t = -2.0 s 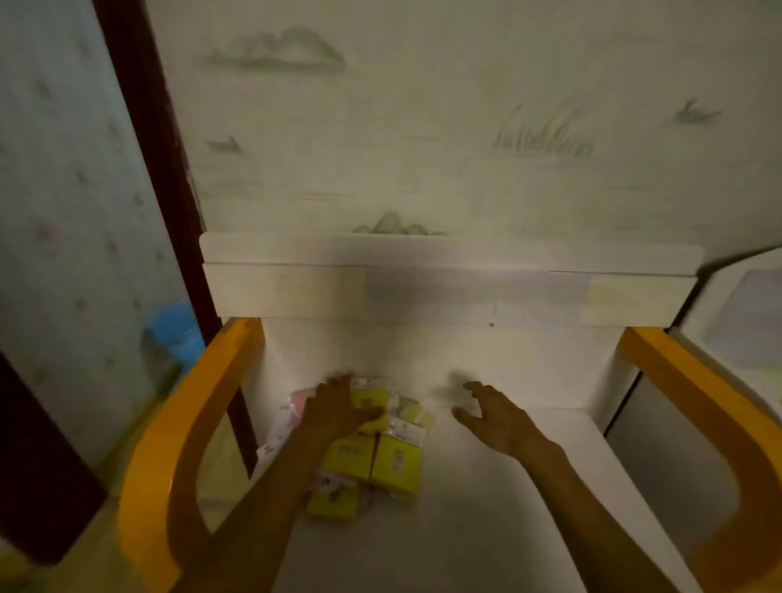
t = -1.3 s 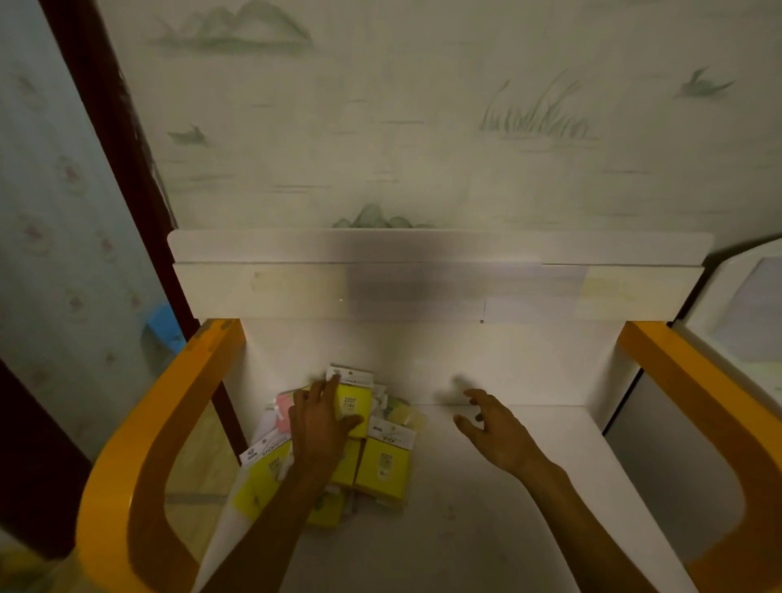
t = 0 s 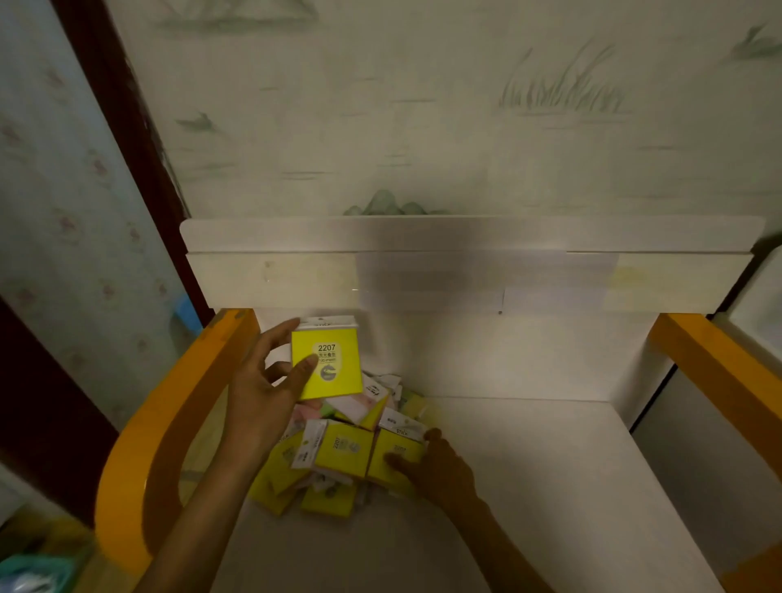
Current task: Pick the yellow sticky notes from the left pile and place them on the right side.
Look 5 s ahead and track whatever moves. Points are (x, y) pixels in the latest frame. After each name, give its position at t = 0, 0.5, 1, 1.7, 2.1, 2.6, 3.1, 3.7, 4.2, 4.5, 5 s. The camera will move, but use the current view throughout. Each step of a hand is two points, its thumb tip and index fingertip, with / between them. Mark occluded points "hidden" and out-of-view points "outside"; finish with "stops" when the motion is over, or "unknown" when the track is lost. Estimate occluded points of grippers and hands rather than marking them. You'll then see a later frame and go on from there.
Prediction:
yellow sticky note pack: (326, 359) (341, 365) (435, 387) (525, 412) (600, 447) (625, 468) stops
yellow sticky note pack: (396, 455) (417, 448) (589, 409) (632, 475) (650, 482) hidden hidden hidden hidden hidden hidden
yellow sticky note pack: (341, 447) (341, 447) (341, 447) (341, 447) (341, 447) (341, 447) (341, 447) (341, 447) (343, 448) (340, 444) (329, 430)
left hand: (312, 359)/(299, 325) (329, 363)/(319, 330) (423, 385)/(413, 352) (521, 411)/(509, 376) (602, 444)/(581, 418) (613, 459)/(580, 426) (470, 415)/(456, 385) (340, 430)/(320, 392) (347, 457)/(322, 428) (338, 448)/(324, 421) (324, 418)/(330, 400)
right hand: (385, 456)/(426, 433) (418, 450)/(433, 422) (592, 413)/(615, 382) (631, 471)/(644, 460) (680, 423)/(680, 408) (666, 426)/(668, 413) (560, 430)/(559, 408) (437, 422)/(441, 396) (434, 429)/(437, 405) (439, 431)/(444, 408) (448, 429)/(451, 407)

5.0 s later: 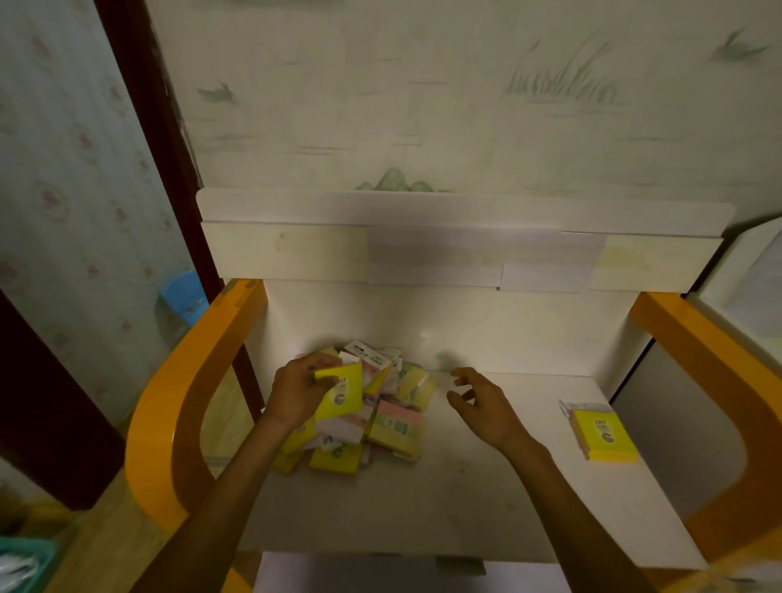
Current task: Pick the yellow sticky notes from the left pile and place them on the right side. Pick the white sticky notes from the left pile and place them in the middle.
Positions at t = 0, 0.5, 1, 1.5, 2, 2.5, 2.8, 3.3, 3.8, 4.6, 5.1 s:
yellow sticky note pack: (340, 390) (314, 364) (309, 366) (350, 354) (458, 345) (487, 357) (495, 360) (595, 414) (611, 436) stops
white sticky note pack with pink stripe: (368, 361) (368, 361) (364, 359) (433, 344) (570, 369) (533, 425) stops
left hand: (334, 380)/(339, 364) (305, 345)/(310, 328) (303, 368)/(298, 340) (341, 351)/(328, 331) (447, 340)/(440, 318) (476, 351)/(472, 330) (486, 353)/(480, 333) (591, 408)/(581, 392) (601, 419)/(581, 397) (431, 357)/(406, 326) (349, 405)/(317, 377)
right hand: (449, 392)/(451, 374) (361, 367)/(385, 351) (356, 376)/(390, 349) (448, 344)/(454, 321) (583, 369)/(586, 345) (542, 417)/(541, 402) (549, 405)/(557, 385) (630, 345)/(626, 331) (625, 356)/(621, 340) (530, 366)/(534, 340) (452, 375)/(459, 349)

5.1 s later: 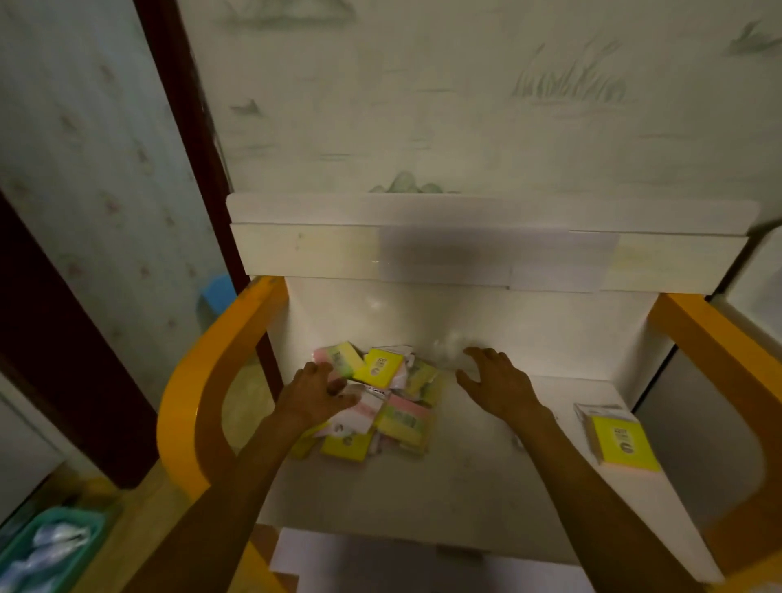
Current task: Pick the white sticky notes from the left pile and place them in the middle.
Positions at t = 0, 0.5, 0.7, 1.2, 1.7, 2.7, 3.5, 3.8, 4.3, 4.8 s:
white sticky note pack with pink stripe: (359, 408) (361, 404) (355, 402) (324, 361) (314, 356) (393, 345) (500, 346) (514, 353) (537, 382) (546, 426)
yellow sticky note pack: (379, 367) (379, 367) (379, 367) (379, 367) (378, 365) (503, 350) (618, 428) (620, 431) stops
left hand: (358, 395)/(331, 369) (355, 415)/(346, 385) (346, 404)/(345, 383) (311, 370)/(305, 339) (302, 366)/(293, 336) (381, 350)/(372, 320) (483, 355)/(474, 324) (499, 362)/(485, 331) (524, 391)/(509, 361) (534, 429)/(516, 410)
right hand: (458, 370)/(467, 346) (466, 382)/(475, 358) (465, 381)/(474, 356) (398, 364)/(412, 345) (373, 369)/(403, 352) (514, 350)/(520, 328) (635, 429)/(637, 411) (630, 425)/(645, 407) (621, 375)/(624, 353) (615, 371)/(612, 351)

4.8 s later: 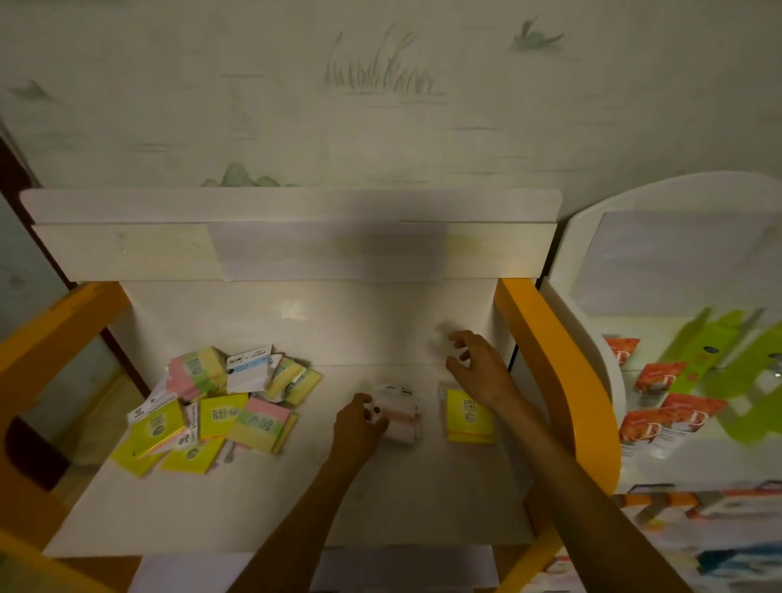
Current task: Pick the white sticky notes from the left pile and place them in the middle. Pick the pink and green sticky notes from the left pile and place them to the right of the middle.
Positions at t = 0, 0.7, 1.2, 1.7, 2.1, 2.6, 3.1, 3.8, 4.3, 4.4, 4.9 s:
pink and green sticky note pack: (197, 372) (197, 372) (197, 372) (197, 372) (195, 371) (184, 365) (166, 359) (119, 356) (133, 357) (135, 357) (161, 362)
pink and green sticky note pack: hidden hidden hidden hidden hidden hidden hidden hidden (192, 356) (194, 352) (240, 351)
left hand: (386, 419)/(373, 401) (297, 378)/(286, 353) (206, 373)/(202, 350) (174, 376)/(161, 357) (197, 377)/(174, 365) (173, 366)/(167, 351) (152, 351)/(144, 338) (103, 351)/(92, 332) (119, 351)/(110, 334) (119, 351)/(113, 334) (146, 355)/(142, 336)
right hand: (449, 357)/(450, 337) (394, 373)/(401, 347) (303, 367)/(319, 341) (257, 378)/(275, 350) (275, 375)/(292, 347) (283, 372)/(297, 346) (280, 371)/(289, 347) (162, 383)/(212, 355) (192, 372)/(219, 355) (195, 365)/(219, 355) (255, 363)/(271, 326)

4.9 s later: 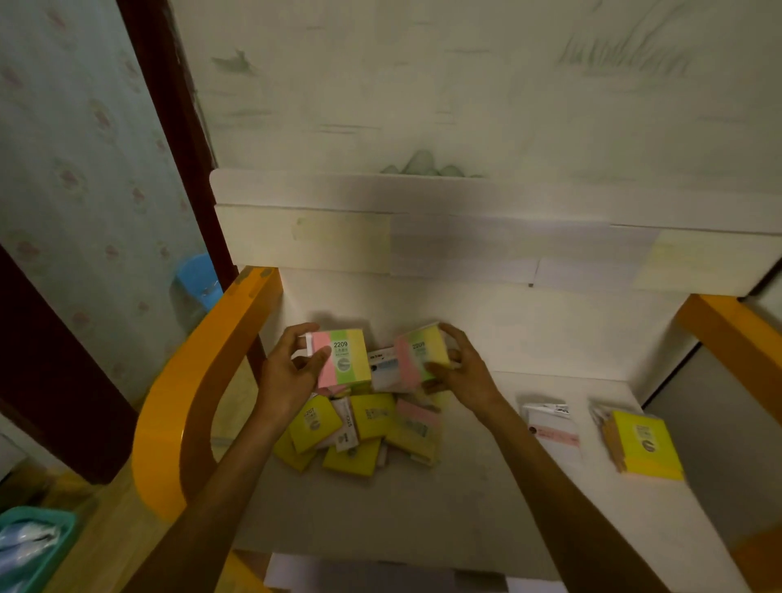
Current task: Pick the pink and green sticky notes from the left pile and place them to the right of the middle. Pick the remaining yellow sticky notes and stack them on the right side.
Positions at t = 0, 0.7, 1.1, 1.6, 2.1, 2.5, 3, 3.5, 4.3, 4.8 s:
pink and green sticky note pack: (340, 358) (444, 371) (452, 369) (455, 371) (491, 407) (488, 422) stops
pink and green sticky note pack: (423, 355) (545, 376) (503, 415) (503, 436) (503, 436) hidden hidden hidden hidden hidden
yellow sticky note pack: (314, 422) (314, 422) (314, 422) (314, 422) (314, 422) (314, 422) (314, 422) (314, 422) (314, 414) (317, 406)
left hand: (326, 350)/(320, 329) (428, 366)/(430, 337) (436, 365)/(437, 337) (438, 364)/(438, 337) (482, 399)/(478, 375) (478, 410)/(466, 387) (473, 382)/(447, 352) (360, 369)/(341, 340) (334, 437)/(290, 400) (317, 419)/(303, 386)
right hand: (424, 366)/(437, 327) (542, 387)/(556, 350) (504, 422)/(511, 387) (503, 417)/(521, 392) (600, 355)/(596, 333) (606, 360)/(599, 339) (559, 378)/(562, 350) (468, 376)/(475, 345) (428, 392)/(435, 359) (428, 394)/(434, 360)

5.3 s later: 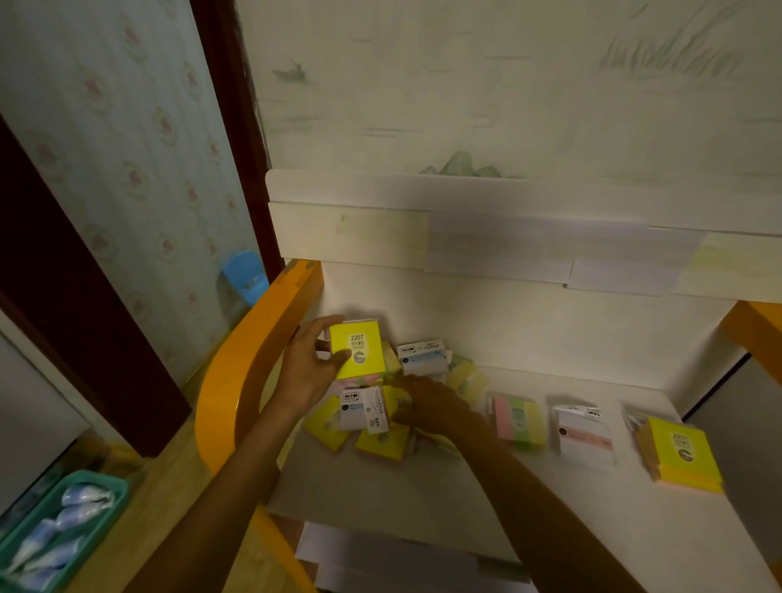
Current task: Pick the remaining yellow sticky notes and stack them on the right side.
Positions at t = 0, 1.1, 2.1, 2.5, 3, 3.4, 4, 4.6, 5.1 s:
yellow sticky note pack: (357, 348) (369, 342) (581, 361) (645, 377) (666, 388) (689, 407) (713, 440) stops
yellow sticky note pack: (392, 406) (452, 351) (697, 383) (742, 409) (729, 446) (775, 462) (775, 462) hidden hidden
left hand: (349, 352)/(342, 319) (359, 345)/(353, 312) (541, 357)/(541, 321) (591, 369)/(590, 335) (608, 380)/(605, 346) (629, 400)/(627, 367) (671, 432)/(654, 400) (577, 370)/(551, 335) (441, 357)/(422, 325)
right hand: (393, 414)/(392, 379) (460, 336)/(468, 335) (689, 362)/(700, 368) (709, 388)/(725, 396) (696, 418)/(696, 417) (713, 392)/(718, 388) (711, 377)/(708, 368) (678, 387)/(681, 363) (573, 372)/(579, 347)

